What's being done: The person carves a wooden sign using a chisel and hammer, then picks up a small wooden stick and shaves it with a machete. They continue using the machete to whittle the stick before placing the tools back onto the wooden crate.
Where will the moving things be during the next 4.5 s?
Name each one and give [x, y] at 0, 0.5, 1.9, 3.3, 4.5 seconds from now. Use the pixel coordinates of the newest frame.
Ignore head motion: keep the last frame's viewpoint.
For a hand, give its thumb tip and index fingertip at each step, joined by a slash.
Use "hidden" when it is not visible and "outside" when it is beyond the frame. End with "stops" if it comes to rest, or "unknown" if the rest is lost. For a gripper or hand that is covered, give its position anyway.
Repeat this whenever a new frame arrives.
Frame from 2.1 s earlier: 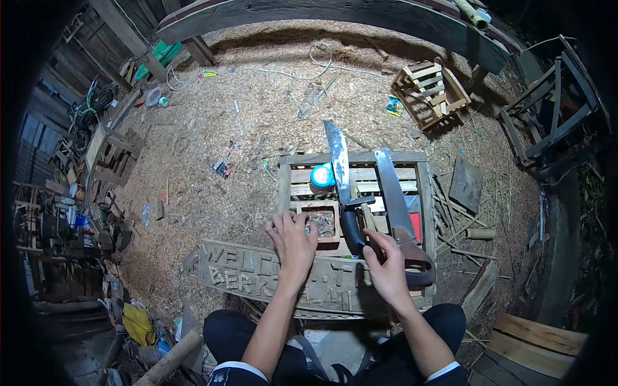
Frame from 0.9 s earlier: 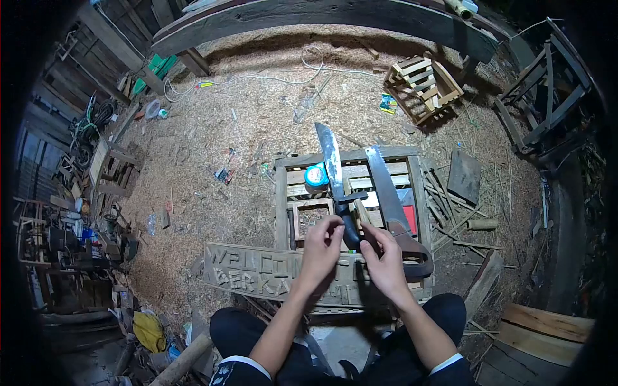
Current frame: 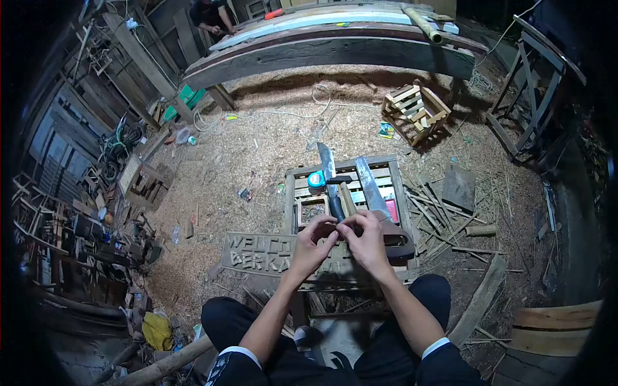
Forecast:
small hammer with wooden handle: [347, 197] [350, 237] [358, 265] [352, 276] [353, 275]
left hand: [337, 231]/[335, 219] [342, 272]/[342, 260] [339, 276]/[338, 272] stops
right hand: [340, 225]/[345, 221] [346, 265]/[352, 259] [363, 284]/[357, 272] [361, 293]/[361, 274] [362, 292]/[360, 272]

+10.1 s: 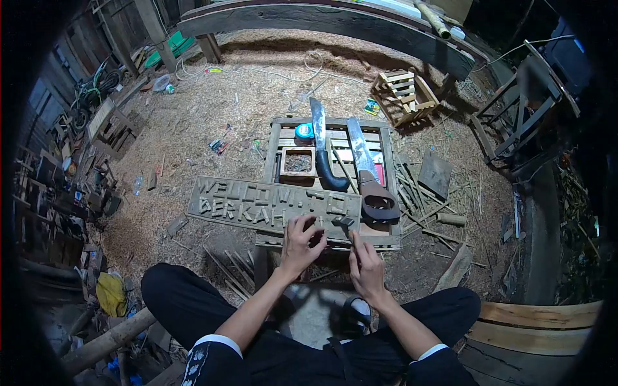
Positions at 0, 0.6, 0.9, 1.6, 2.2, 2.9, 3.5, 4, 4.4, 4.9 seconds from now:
small hammer with wooden handle: [347, 229] [338, 234] [343, 233] [336, 236] [333, 237] [339, 235] stops
left hand: [322, 236]/[321, 227] [318, 237]/[319, 213] stops
right hand: [353, 251]/[355, 228] [347, 254]/[347, 233] [347, 255]/[350, 232] [347, 260]/[344, 234] [346, 259]/[343, 236] [346, 259]/[346, 234] [347, 260]/[344, 236] [346, 261]/[342, 237] [346, 260]/[345, 235] [345, 257]/[346, 232]

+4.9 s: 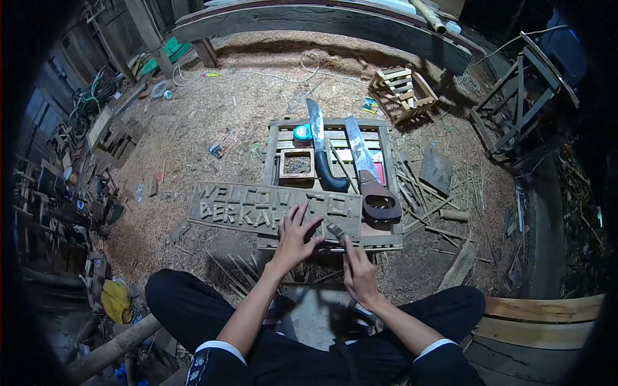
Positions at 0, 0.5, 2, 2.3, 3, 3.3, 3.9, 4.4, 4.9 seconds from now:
small hammer with wooden handle: [340, 235] [342, 245] [336, 246] [335, 243] [336, 243] [329, 242] [340, 237] [332, 238] [326, 239]
right hand: [347, 258]/[347, 233] [340, 256]/[345, 245] [337, 259]/[344, 243] [332, 259]/[337, 244] [337, 259]/[338, 243] [332, 261]/[333, 240] [338, 256]/[341, 235] [335, 262]/[337, 236] [332, 263]/[330, 237]

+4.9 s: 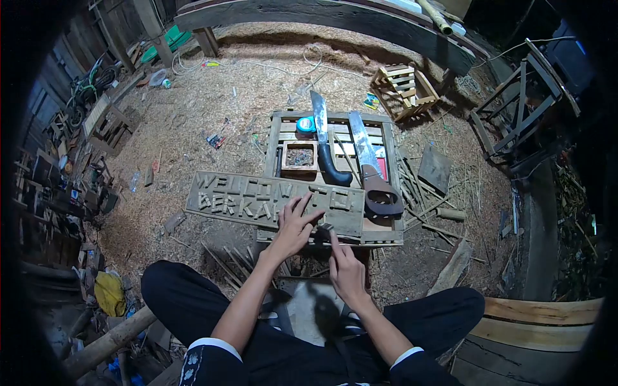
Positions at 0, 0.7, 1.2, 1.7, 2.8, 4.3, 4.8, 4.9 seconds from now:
right hand: [334, 257]/[333, 231] [333, 255]/[331, 229] [332, 251]/[330, 225] [336, 245]/[338, 223] [332, 243]/[332, 223] [334, 240]/[335, 226] [340, 235]/[343, 214] [338, 236]/[340, 215]

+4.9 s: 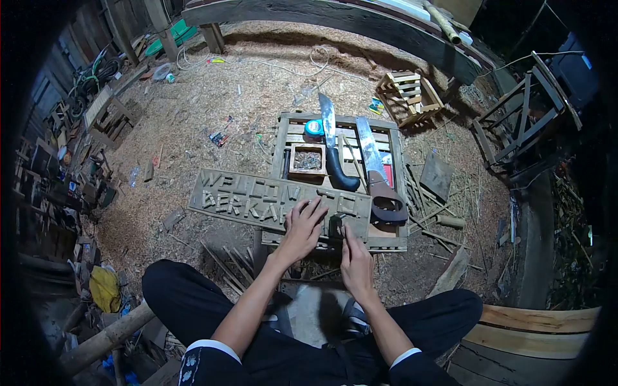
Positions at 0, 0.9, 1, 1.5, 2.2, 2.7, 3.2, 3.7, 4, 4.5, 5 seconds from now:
small hammer with wooden handle: [340, 229] [351, 223] [351, 223] [352, 225] [360, 219] [355, 215] [355, 221] [357, 224] [359, 224] [359, 218] [365, 216]
left hand: [317, 227]/[325, 204] [327, 233]/[330, 213] [326, 233]/[330, 215] [327, 231]/[328, 220] [326, 217]/[325, 208] [327, 215]/[324, 210] [327, 221]/[325, 214] [328, 223]/[326, 215] [329, 224]/[328, 216] [329, 221]/[326, 212] [315, 200]/[312, 192]
right hand: [346, 241]/[349, 220] [353, 237]/[356, 220] [356, 237]/[358, 220] [357, 239]/[360, 224] [364, 230]/[366, 217] [359, 226]/[361, 213] [359, 232]/[361, 218] [362, 236]/[365, 220] [363, 236]/[366, 220] [363, 230]/[367, 215] [368, 227]/[371, 216]

